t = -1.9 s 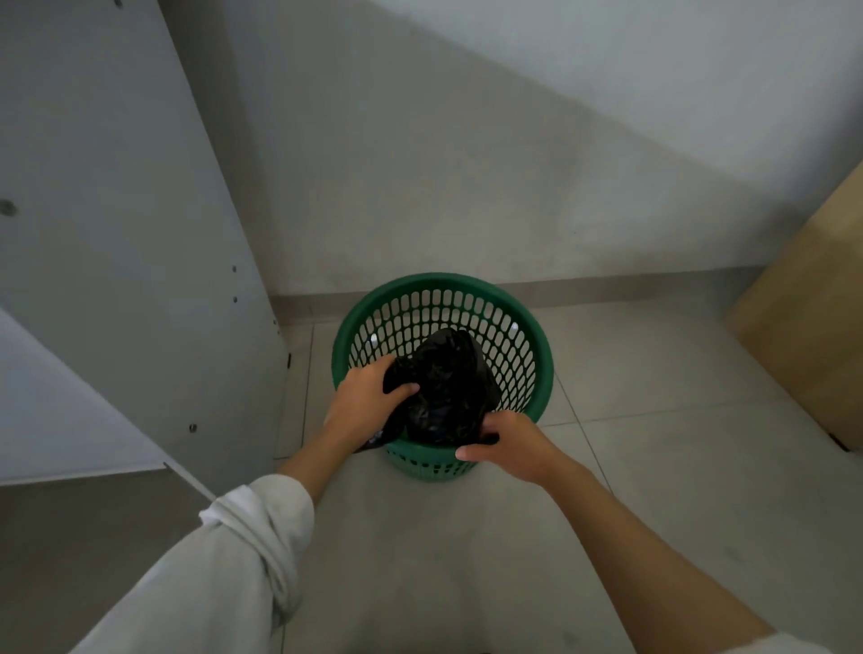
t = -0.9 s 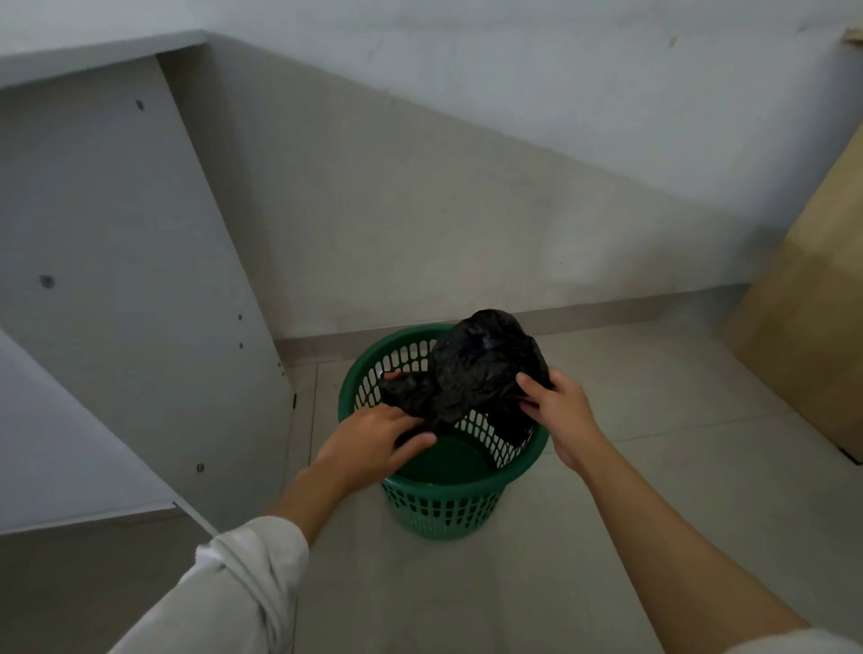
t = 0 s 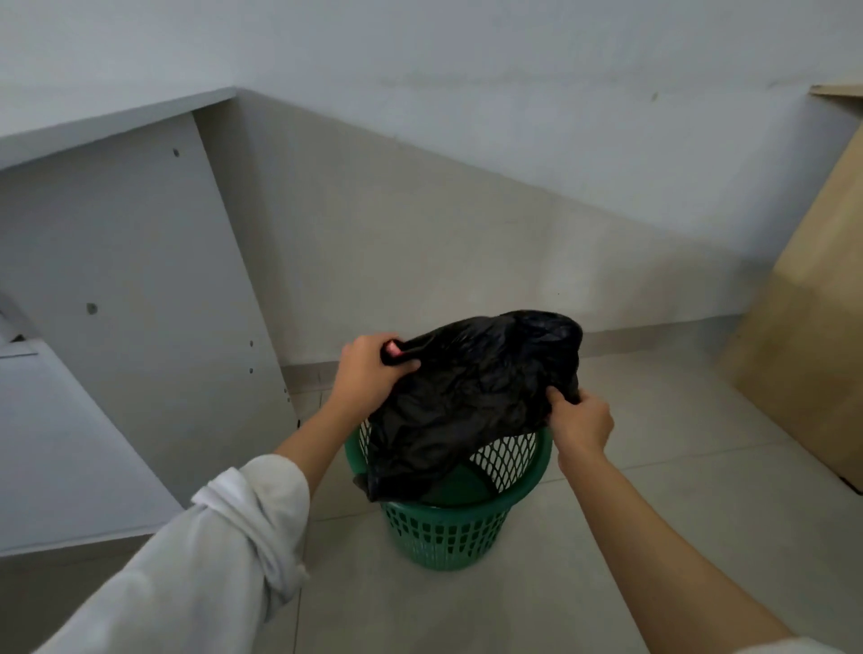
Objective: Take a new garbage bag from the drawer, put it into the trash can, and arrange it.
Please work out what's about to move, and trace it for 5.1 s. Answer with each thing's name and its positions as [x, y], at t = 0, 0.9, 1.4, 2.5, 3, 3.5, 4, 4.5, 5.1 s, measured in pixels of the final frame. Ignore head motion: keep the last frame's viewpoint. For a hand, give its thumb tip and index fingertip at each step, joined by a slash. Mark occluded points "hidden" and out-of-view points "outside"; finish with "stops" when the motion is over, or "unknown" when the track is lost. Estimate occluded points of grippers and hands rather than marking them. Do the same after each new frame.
black garbage bag: [469, 391] [465, 396] [514, 418] [454, 438] [437, 463] [428, 468] [428, 454] [416, 439] [450, 457]
left hand: [419, 361]/[408, 359] [446, 388]/[475, 353] [421, 455]/[420, 446] [433, 376]/[434, 385] [332, 475]/[333, 473] [385, 473]/[363, 458] [403, 493]/[371, 469] [367, 460]/[363, 471] [338, 434]/[339, 441]
right hand: [551, 386]/[549, 396] [519, 303]/[479, 328] [583, 360]/[590, 360] [478, 407]/[478, 430] [556, 496]/[580, 491] [443, 517]/[439, 501] [441, 502]/[452, 488] [398, 496]/[401, 484] [585, 443]/[571, 467]

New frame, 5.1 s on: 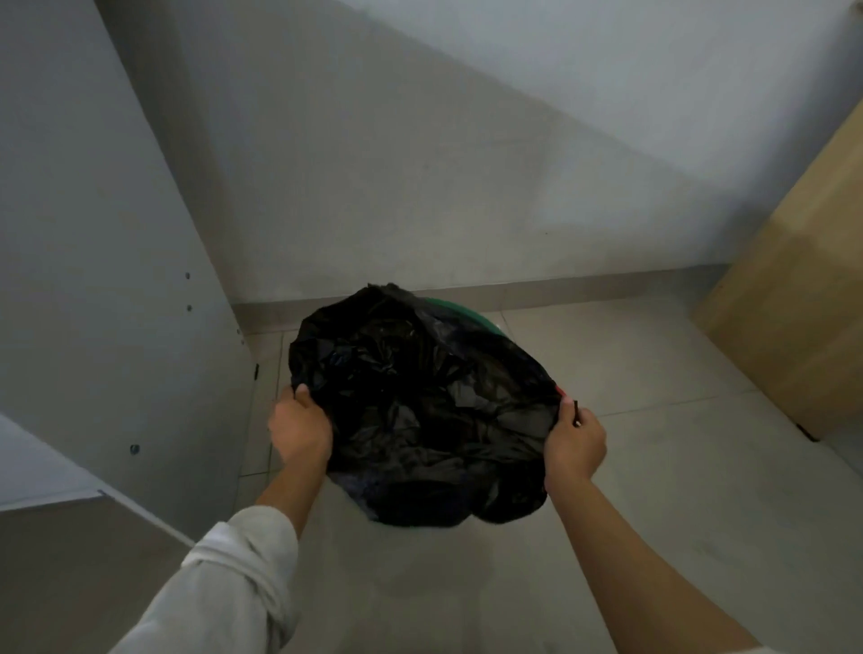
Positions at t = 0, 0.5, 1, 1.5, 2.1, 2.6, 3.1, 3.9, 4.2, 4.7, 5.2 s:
black garbage bag: [425, 411] [428, 410] [420, 409] [424, 420] [424, 428] [423, 395] [420, 367] [414, 372] [418, 369] [480, 418] [465, 426]
green plastic mesh trash can: [438, 398] [443, 393] [442, 393] [431, 402] [417, 401] [423, 378] [425, 384] [412, 396] [416, 392] [469, 428] [459, 439]
left hand: [294, 384]/[297, 392] [313, 362]/[316, 374] [306, 365]/[312, 385] [316, 357]/[322, 374] [321, 353]/[330, 371] [290, 366]/[299, 384] [363, 398]/[344, 393] [377, 403]/[361, 388] [378, 391]/[332, 401] [366, 421]/[357, 398] [367, 420]/[334, 405]
right hand: [574, 398]/[557, 423] [560, 384]/[556, 384] [497, 362]/[499, 355] [516, 343]/[533, 322] [403, 323]/[407, 300] [490, 319]/[483, 337] [470, 399]/[488, 382] [444, 424]/[448, 406] [412, 445]/[417, 428] [393, 424]/[387, 402] [403, 510]/[400, 505]

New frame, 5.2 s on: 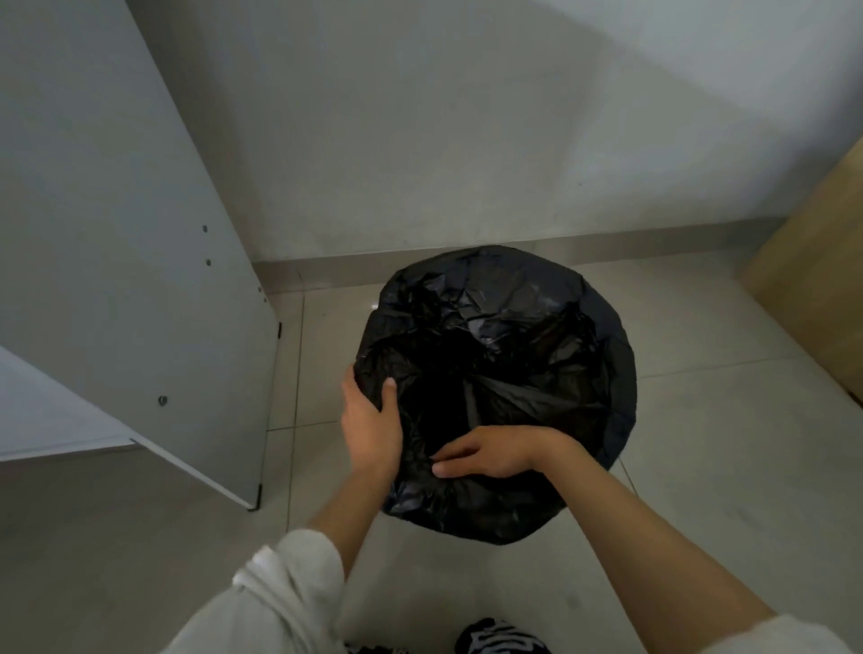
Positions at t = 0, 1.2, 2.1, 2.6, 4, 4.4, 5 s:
black garbage bag: [492, 384] [456, 359] [468, 358] [486, 362] [474, 358] [481, 355] [437, 322]
green plastic mesh trash can: [492, 394] [456, 368] [468, 364] [486, 369] [476, 363] [480, 363] [436, 338]
left hand: [390, 377]/[357, 361] [342, 345]/[320, 312] [355, 334]/[342, 292] [371, 327]/[362, 284] [365, 326]/[354, 284] [366, 324]/[354, 284] [342, 339]/[316, 308]
right hand: [429, 466]/[425, 462] [433, 427]/[446, 417] [487, 342]/[488, 315] [480, 400]/[496, 391] [488, 350]/[472, 315] [517, 367]/[511, 335] [421, 412]/[413, 395]

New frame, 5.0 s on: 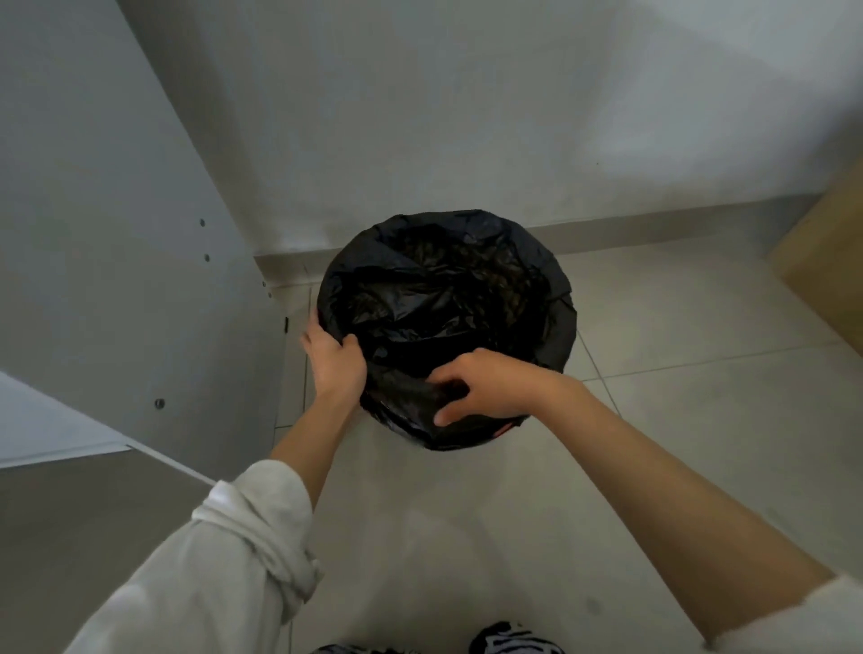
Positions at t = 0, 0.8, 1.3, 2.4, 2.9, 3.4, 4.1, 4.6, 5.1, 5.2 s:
black garbage bag: [445, 317] [442, 305] [419, 299] stops
green plastic mesh trash can: [445, 333] [444, 333] [418, 342] stops
left hand: [346, 336]/[318, 304] [472, 383]/[474, 360] [378, 357]/[366, 361] [419, 381]/[419, 386] [425, 388]/[426, 375] [423, 392]/[412, 381] [420, 381]/[413, 394] [410, 375]/[399, 350] [422, 370]/[422, 350] [424, 370]/[423, 350]
right hand: [429, 414]/[420, 395] [519, 398]/[517, 389] [447, 375]/[446, 371] [438, 402]/[423, 401] [425, 406]/[421, 421] [413, 409]/[420, 411] [415, 424]/[431, 406] [430, 400]/[423, 400] [431, 405]/[426, 395] [430, 413]/[437, 399]

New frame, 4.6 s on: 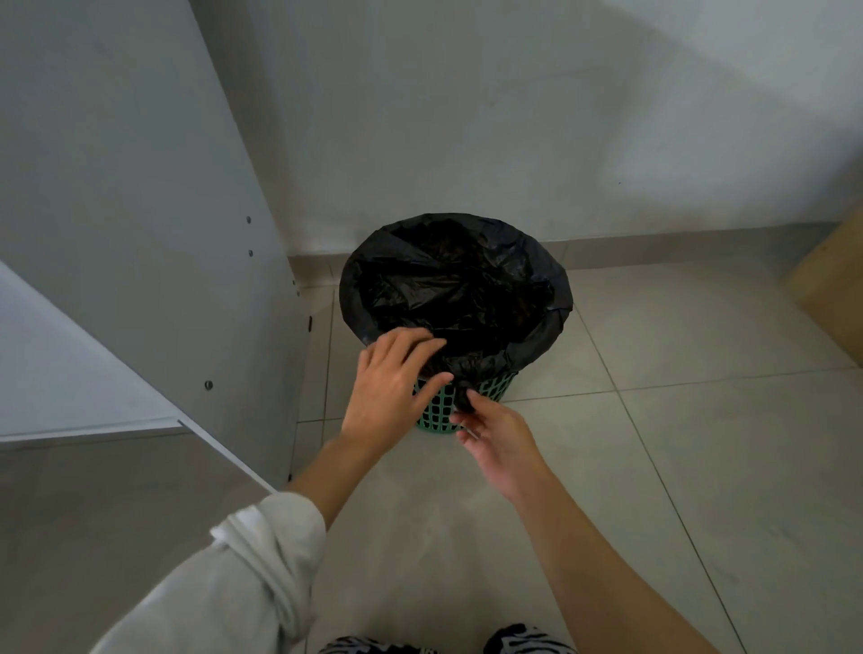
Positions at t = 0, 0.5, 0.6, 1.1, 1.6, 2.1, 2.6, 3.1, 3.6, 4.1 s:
left hand: [447, 370]/[435, 347] [455, 367]/[455, 348] [458, 367]/[455, 348] [459, 372]/[454, 354] [445, 384]/[431, 382] [455, 386]/[462, 390] [449, 385]/[456, 386] [450, 381]/[451, 384] [431, 363]/[430, 350] [448, 357]/[454, 347]
right hand: [462, 396]/[455, 396] [463, 400]/[458, 391] [462, 408]/[468, 395] [461, 393]/[457, 396] [459, 390]/[463, 395] [453, 395]/[457, 392] [458, 392]/[455, 396] [457, 395]/[457, 379] [472, 383]/[471, 380] [483, 372]/[483, 373]

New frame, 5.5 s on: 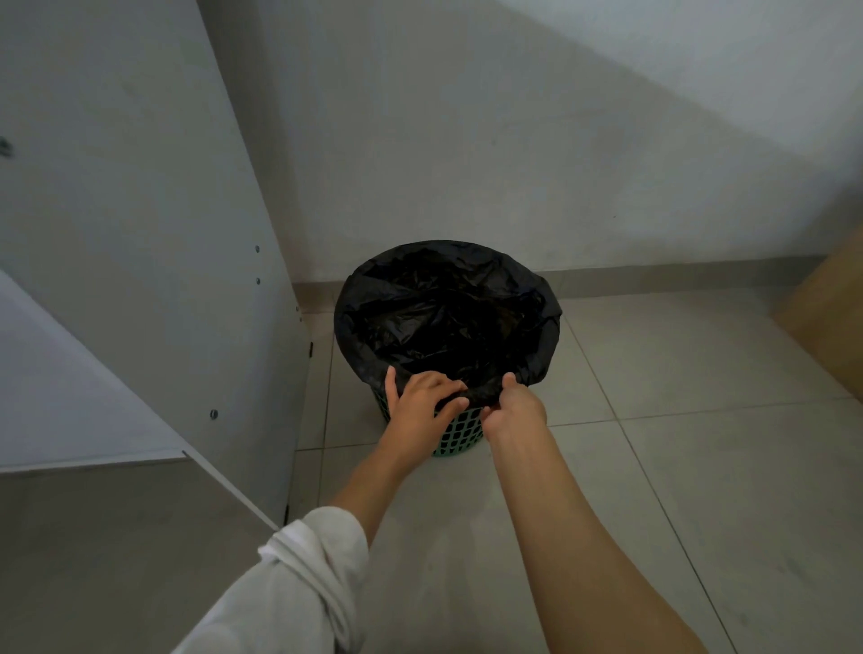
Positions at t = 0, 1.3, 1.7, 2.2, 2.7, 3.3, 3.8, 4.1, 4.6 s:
black garbage bag: [448, 320] [459, 322] [459, 318] [455, 321] [442, 321] [461, 333] [436, 328] [434, 332] [430, 337]
green plastic mesh trash can: [446, 364] [457, 369] [453, 369] [453, 373] [441, 370] [459, 380] [434, 374] stops
left hand: [462, 387]/[463, 376] [448, 389]/[452, 376] [393, 364]/[391, 344] [416, 395]/[415, 379] [420, 397]/[408, 375] [462, 409]/[452, 380] [386, 390]/[380, 357] [385, 394]/[373, 399] [401, 416]/[386, 412]
right hand: [498, 372]/[487, 390] [537, 358]/[571, 384] [495, 388]/[504, 373] [499, 385]/[504, 375] [454, 396]/[469, 381] [555, 386]/[565, 389] [498, 392]/[487, 386] [488, 398]/[477, 391] [454, 420]/[470, 396]

